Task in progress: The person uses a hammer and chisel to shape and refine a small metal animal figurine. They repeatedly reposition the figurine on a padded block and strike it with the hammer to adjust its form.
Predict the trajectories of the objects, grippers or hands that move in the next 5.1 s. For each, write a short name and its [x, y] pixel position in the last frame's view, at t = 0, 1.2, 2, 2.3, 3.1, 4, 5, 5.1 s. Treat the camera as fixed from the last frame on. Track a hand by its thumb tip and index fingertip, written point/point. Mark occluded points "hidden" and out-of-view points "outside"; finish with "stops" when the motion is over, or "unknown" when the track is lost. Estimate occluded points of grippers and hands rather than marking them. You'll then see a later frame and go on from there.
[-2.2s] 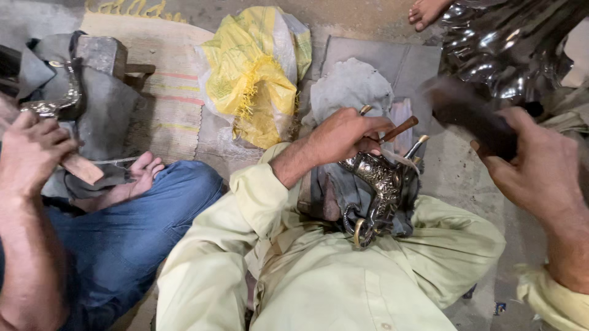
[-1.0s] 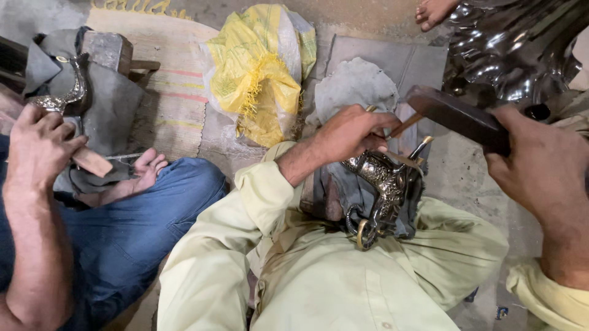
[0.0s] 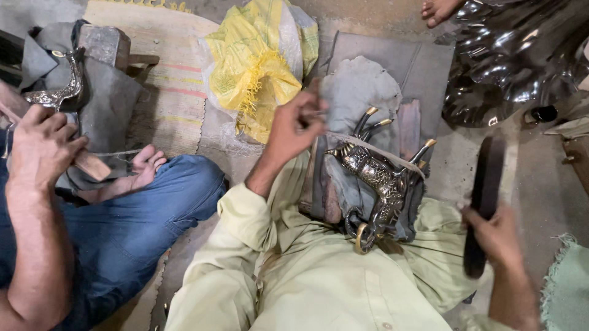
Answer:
dark wooden mallet bar: [484, 204] hidden hidden hidden hidden hidden [475, 173] [490, 172]
small chisel with brown handle: [311, 101] [298, 79] hidden hidden hidden hidden [352, 161] [354, 167]
metal ram figurine with curled horns: [381, 178] [381, 178] [411, 192] [377, 216] [347, 216] [342, 221] stops
thin grey rope loop: [373, 147] [391, 109] [370, 91] stops
left hand: [320, 117]/[323, 104] [316, 84]/[311, 64] [343, 216]/[336, 167] [336, 192]/[339, 141] [331, 196]/[330, 173] [298, 182]/[304, 167] [347, 169]/[351, 155] [349, 172]/[353, 159]
right hand: [455, 205]/[467, 198] [464, 136]/[505, 100] [392, 193]/[430, 140] [367, 219]/[386, 175] [335, 217]/[359, 176] [419, 193]/[413, 188] [458, 191]/[473, 169] [465, 186]/[494, 162]

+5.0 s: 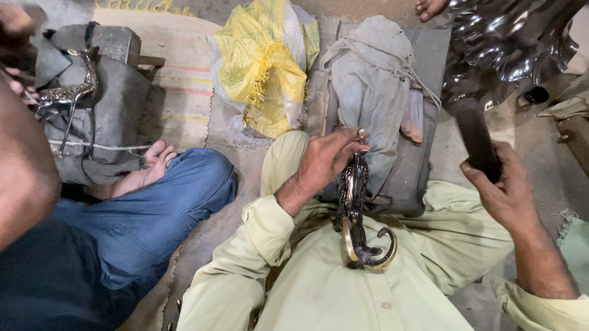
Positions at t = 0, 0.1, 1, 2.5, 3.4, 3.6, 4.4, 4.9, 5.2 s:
dark wooden mallet bar: [479, 143] [494, 136] [457, 135] [460, 110] [446, 117] [456, 122] [470, 135] [453, 138] [457, 134]
small chisel with brown handle: [362, 137] [364, 143] [364, 143] [367, 138] [355, 125] [340, 112] [390, 136] [386, 139] [382, 132]
left hand: [357, 146]/[361, 130] [359, 149]/[363, 134] [353, 149]/[364, 133] [354, 150]/[364, 132] [358, 140]/[355, 129] [354, 140]/[352, 122] [377, 163]/[380, 142] [372, 164]/[378, 147] [371, 160]/[371, 140]
right hand: [464, 161]/[477, 140] [472, 152]/[497, 126] [486, 133]/[482, 111] [478, 116]/[481, 94] [463, 137]/[472, 105] [446, 164]/[460, 139] [474, 164]/[480, 134] [472, 157]/[475, 129] [477, 157]/[481, 130]

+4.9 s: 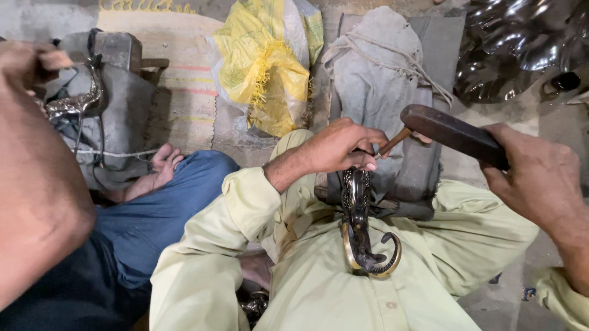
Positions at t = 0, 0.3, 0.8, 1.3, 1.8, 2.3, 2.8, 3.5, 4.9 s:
dark wooden mallet bar: [465, 139] [470, 134] [496, 126] [484, 128] [486, 130] [463, 147] [493, 127] [452, 152] [462, 148]
small chisel with brown handle: [391, 143] [387, 135] [390, 143] [379, 139] [386, 147] [384, 152] [377, 150] [372, 161] [372, 159]
left hand: [377, 170]/[383, 151] [375, 165]/[376, 144] [375, 170]/[380, 150] [372, 168]/[371, 148] [373, 173]/[379, 152] [369, 179]/[376, 158] [369, 174]/[368, 155] [364, 176]/[367, 163] [367, 180]/[366, 164]
right hand: [485, 160]/[490, 129] [491, 160]/[497, 130] [486, 157]/[502, 132] [483, 147]/[502, 129] [489, 165]/[492, 141] [483, 164]/[493, 138] [483, 155]/[492, 131] [484, 169]/[478, 140] [493, 160]/[497, 136]

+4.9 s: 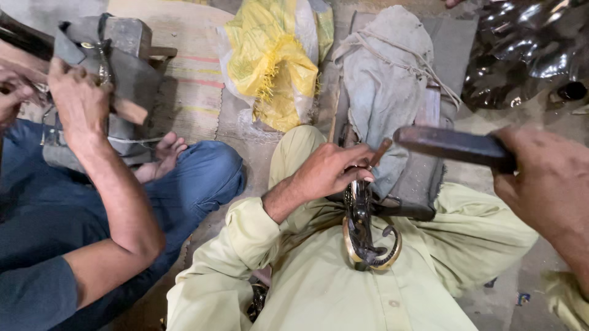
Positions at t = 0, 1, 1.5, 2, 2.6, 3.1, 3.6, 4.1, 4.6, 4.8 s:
dark wooden mallet bar: [467, 149] [512, 144] [484, 144] [485, 156] [457, 170] [472, 160] [465, 164] [469, 160] stops
small chisel with brown handle: [377, 156] [383, 167] [379, 157] [384, 170] [373, 165] [384, 173] [386, 172] [372, 165] [386, 174] [386, 171]
left hand: [371, 177]/[371, 161] [372, 183]/[377, 171] [374, 182]/[372, 164] [374, 187]/[376, 172] [368, 183]/[370, 169] [373, 189]/[374, 176] [374, 191]/[380, 175] [370, 187]/[369, 170] [377, 192]/[377, 176] [377, 192]/[378, 176]
right hand: [498, 162]/[503, 139] [495, 169]/[497, 147] [495, 168]/[506, 140] [501, 173]/[499, 148] [487, 187]/[482, 160] [490, 175]/[489, 149] [490, 175]/[496, 153] [484, 188]/[486, 162] [498, 175]/[493, 153] [497, 175]/[496, 154]

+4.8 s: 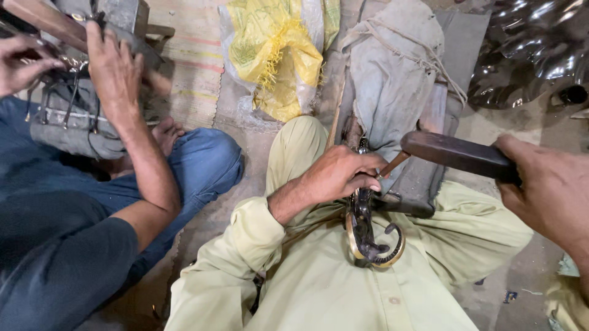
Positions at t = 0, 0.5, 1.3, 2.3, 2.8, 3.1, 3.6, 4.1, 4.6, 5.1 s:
dark wooden mallet bar: [471, 158] [470, 160] [462, 163] [414, 245] [381, 265] [430, 210] [471, 169] [482, 124] [500, 132] [478, 151]
small chisel with brown handle: [390, 166] [390, 168] [381, 167] [394, 122] [365, 122] [329, 134] [373, 147] [386, 157] [374, 152] [378, 163]
metal ram figurine with curled horns: [362, 206] [362, 206] [362, 206] [367, 203] [364, 215] [390, 212] stops
left hand: [379, 188]/[382, 172] [377, 186]/[384, 169] [377, 187]/[376, 170] [404, 142]/[403, 128] [381, 141]/[380, 130] [345, 157]/[344, 138] [381, 166]/[370, 149] [387, 171]/[383, 157] [377, 171]/[373, 154] [379, 176]/[376, 162]
right hand: [501, 175]/[501, 155] [496, 176]/[499, 151] [496, 179]/[493, 156] [391, 275]/[393, 242] [380, 274]/[379, 248] [400, 224]/[411, 225] [458, 191]/[467, 169] [505, 137]/[504, 112] [513, 148]/[520, 117] [496, 156]/[500, 142]

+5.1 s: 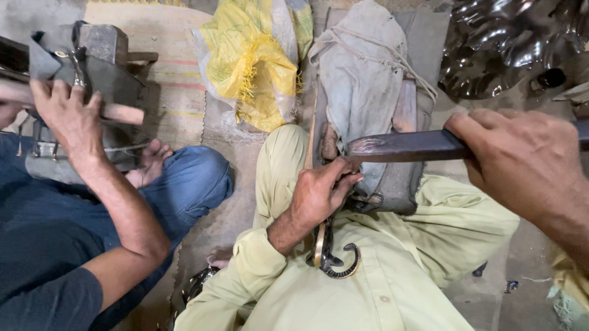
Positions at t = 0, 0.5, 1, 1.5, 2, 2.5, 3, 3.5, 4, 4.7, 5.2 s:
dark wooden mallet bar: [446, 145] [447, 141] [448, 147] [447, 150] [457, 140] [476, 140] [450, 161] [441, 172] [365, 257] [433, 202] [429, 140]
small chisel with brown handle: [353, 165] [357, 167] [353, 171] [351, 174] [355, 172] [353, 174] [340, 173] [327, 172] [314, 163] [327, 149] [329, 157]
metal ram figurine with curled horns: [329, 219] [329, 219] [329, 219] [329, 219] [329, 219] [329, 219] [329, 219] [329, 219] [328, 209] [343, 194] [346, 198]
left hand: [356, 178]/[351, 164] [350, 180]/[357, 162] [357, 184]/[350, 171] [351, 187]/[353, 172] [354, 187]/[353, 171] [339, 189]/[351, 171] [346, 192]/[352, 181] [338, 181]/[332, 178] [334, 173]/[327, 159] [342, 168]/[335, 152] [347, 172]/[337, 159]
right hand: [463, 148]/[466, 134] [469, 148]/[469, 128] [457, 143]/[454, 129] [463, 147]/[464, 134] [459, 147]/[461, 127] [472, 149]/[479, 125] [461, 164]/[453, 143] [461, 187]/[453, 162] [371, 252]/[358, 238] [406, 233]/[411, 213] [436, 145]/[437, 119]

